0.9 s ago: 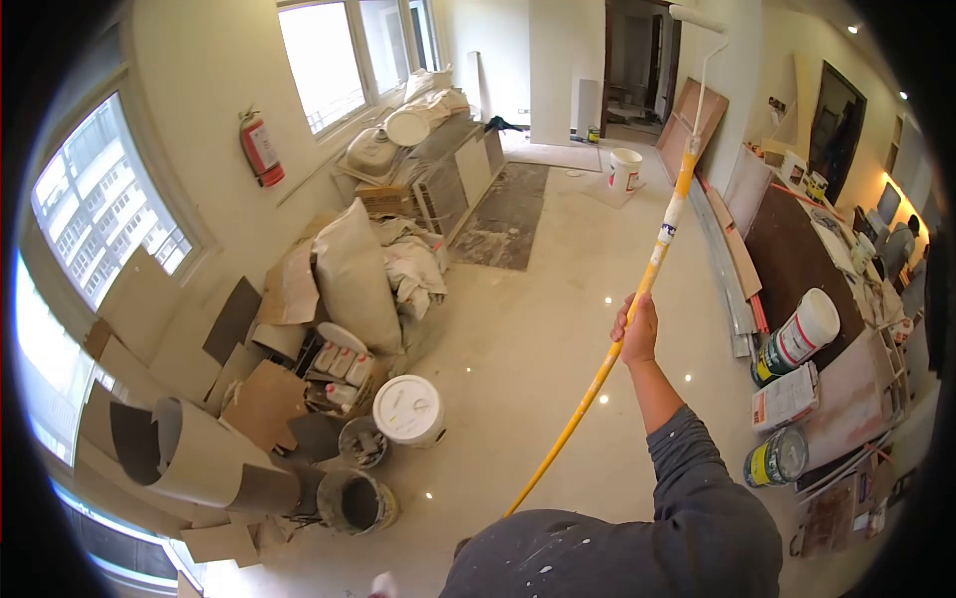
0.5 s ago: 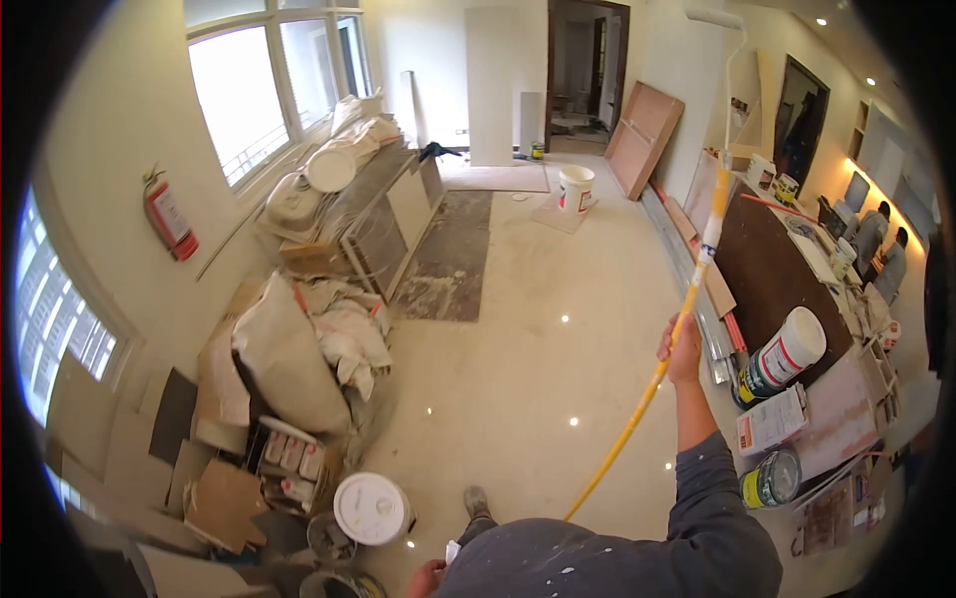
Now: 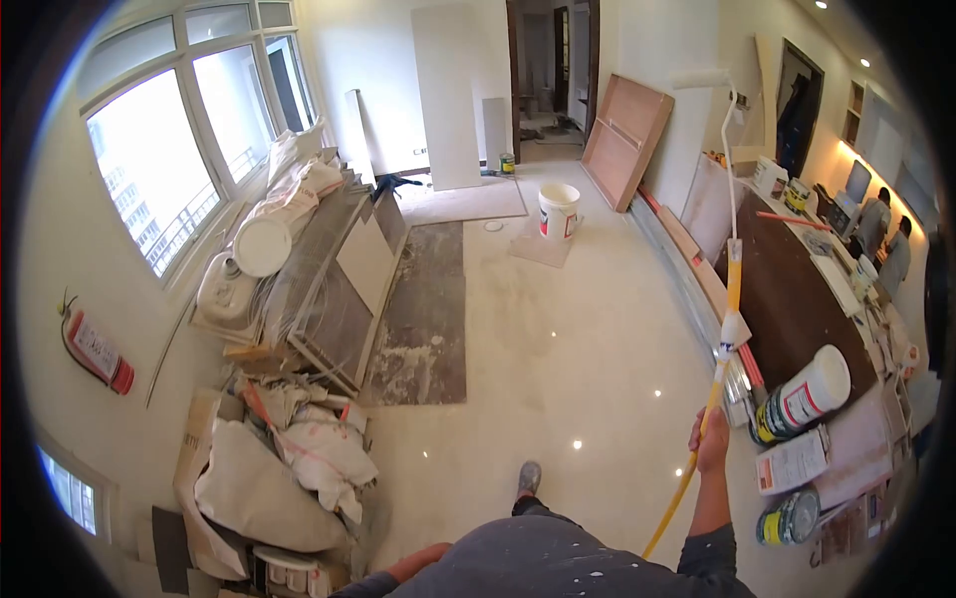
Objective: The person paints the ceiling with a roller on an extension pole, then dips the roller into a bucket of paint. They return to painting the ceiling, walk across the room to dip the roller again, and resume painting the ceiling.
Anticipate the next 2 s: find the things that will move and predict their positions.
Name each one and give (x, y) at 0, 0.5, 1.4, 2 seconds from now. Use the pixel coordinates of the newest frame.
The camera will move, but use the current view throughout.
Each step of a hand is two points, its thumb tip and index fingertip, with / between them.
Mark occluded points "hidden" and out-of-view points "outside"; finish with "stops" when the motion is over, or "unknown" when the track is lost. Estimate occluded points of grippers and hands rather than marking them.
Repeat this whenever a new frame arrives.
paint roller on yellow extension pole: (730, 317) (585, 161) (533, 170) (542, 208)
left hand: (464, 551)/(466, 548) (458, 345)/(459, 343) (432, 181)/(430, 185) (436, 183)/(436, 186)
right hand: (719, 408)/(702, 418) (586, 198)/(579, 210) (530, 181)/(531, 189) (524, 214)/(525, 219)

